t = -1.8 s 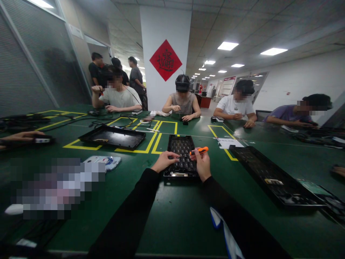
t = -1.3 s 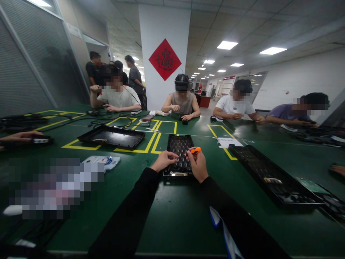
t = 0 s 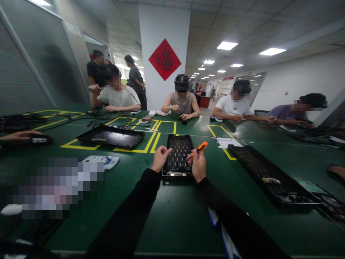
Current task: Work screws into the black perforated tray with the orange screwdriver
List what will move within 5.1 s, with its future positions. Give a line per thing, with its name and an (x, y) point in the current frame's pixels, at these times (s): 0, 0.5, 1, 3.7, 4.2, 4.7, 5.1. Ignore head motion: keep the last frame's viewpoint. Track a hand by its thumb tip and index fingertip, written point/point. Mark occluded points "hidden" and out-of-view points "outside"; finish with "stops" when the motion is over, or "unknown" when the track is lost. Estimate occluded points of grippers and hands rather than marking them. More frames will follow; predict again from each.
orange-handled screwdriver: (199, 148) (196, 149) (193, 148) (189, 147) (188, 148) (190, 146) (188, 145)
right hand: (195, 151)/(192, 152) (193, 152)/(190, 153) (188, 154)/(187, 153) (188, 154)/(187, 150) (186, 155)/(186, 148) (185, 155)/(186, 150) (187, 154)/(188, 146)

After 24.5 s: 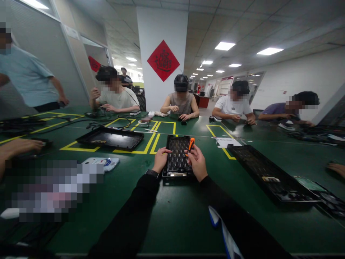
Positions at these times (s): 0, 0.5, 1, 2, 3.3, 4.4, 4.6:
right hand: (189, 153)/(192, 144) (187, 155)/(189, 147) (188, 154)/(188, 148) (187, 154)/(188, 152) (188, 154)/(189, 147) stops

